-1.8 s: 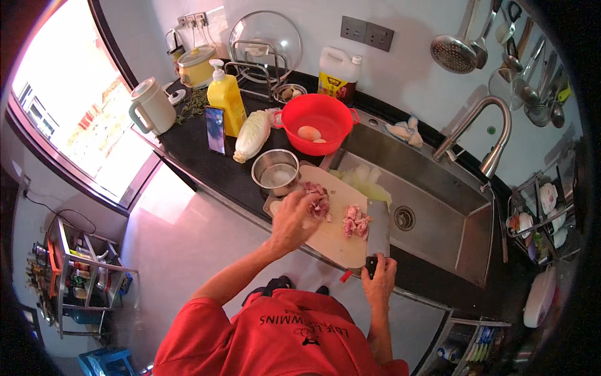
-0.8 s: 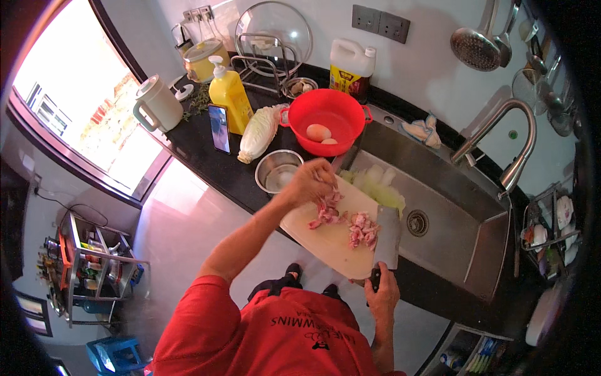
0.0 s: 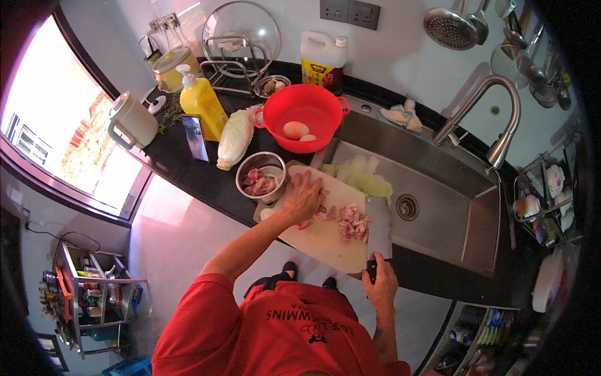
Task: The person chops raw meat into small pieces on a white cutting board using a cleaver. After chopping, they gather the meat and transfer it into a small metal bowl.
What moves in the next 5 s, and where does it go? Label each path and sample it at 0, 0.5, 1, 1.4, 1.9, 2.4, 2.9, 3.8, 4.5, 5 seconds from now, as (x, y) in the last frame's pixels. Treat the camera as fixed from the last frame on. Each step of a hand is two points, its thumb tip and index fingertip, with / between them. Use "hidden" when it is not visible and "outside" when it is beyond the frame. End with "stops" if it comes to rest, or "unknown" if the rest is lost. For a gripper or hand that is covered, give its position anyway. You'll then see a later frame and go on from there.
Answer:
small metal bowl: (262, 177) (262, 177) (262, 177) (262, 177) (262, 177) (262, 177) (262, 177) (266, 175) (279, 180) (312, 187)
pile of chopped dark red meat: (321, 207) (327, 209) (316, 211) (321, 215) (326, 201) (272, 173) (264, 176) (276, 176) (284, 183) (317, 191)
left hand: (320, 195)/(321, 177) (326, 219)/(332, 205) (310, 237)/(321, 202) (323, 229)/(336, 204) (331, 204)/(330, 198) (267, 162)/(265, 156) (316, 210)/(315, 204) (266, 173)/(267, 167) (265, 212)/(263, 207) (272, 204)/(271, 201)
right hand: (365, 272)/(378, 252) (363, 273)/(377, 253) (364, 273)/(377, 252) (365, 274)/(378, 253) (367, 272)/(378, 253) (366, 272)/(378, 253) (366, 273)/(378, 253) (367, 270)/(381, 248) (298, 181)/(299, 185) (331, 201)/(330, 198)

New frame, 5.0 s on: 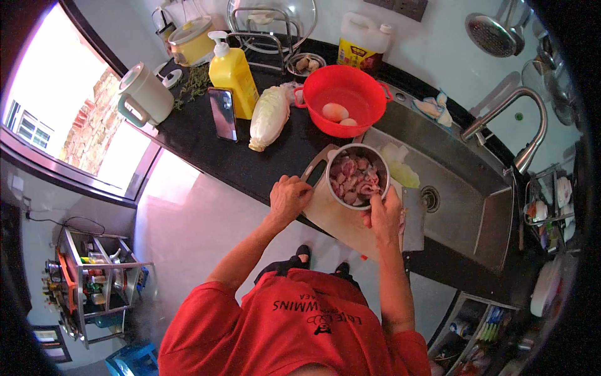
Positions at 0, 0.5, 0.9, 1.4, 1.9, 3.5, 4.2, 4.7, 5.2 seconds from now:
small metal bowl: (357, 176) (363, 203) (382, 231) (446, 298) (460, 316) hidden hidden hidden hidden
pile of chopped dark red meat: (356, 179) (358, 203) (379, 231) (435, 290) (450, 312) hidden hidden hidden hidden
left hand: (307, 190)/(306, 187) (329, 182)/(326, 181) (336, 194)/(334, 200) (420, 275)/(414, 276) (459, 310)/(462, 305) (448, 282)/(441, 281) (294, 332)/(291, 334) (208, 363)/(220, 363) (156, 365)/(158, 364)
right hand: (374, 191)/(372, 187) (380, 224)/(383, 208) (395, 249)/(389, 243) (446, 313)/(444, 305) (457, 327)/(458, 320) (523, 272)/(525, 268) (454, 288)/(451, 275) (254, 318)/(248, 311) (230, 286)/(235, 282)

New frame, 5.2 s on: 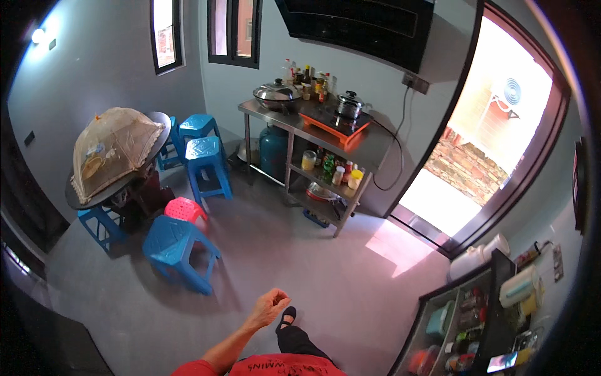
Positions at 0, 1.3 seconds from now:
left hand: (288, 298)/(285, 298) (241, 137)/(239, 140)
right hand: (357, 364)/(358, 366) (285, 91)/(288, 83)

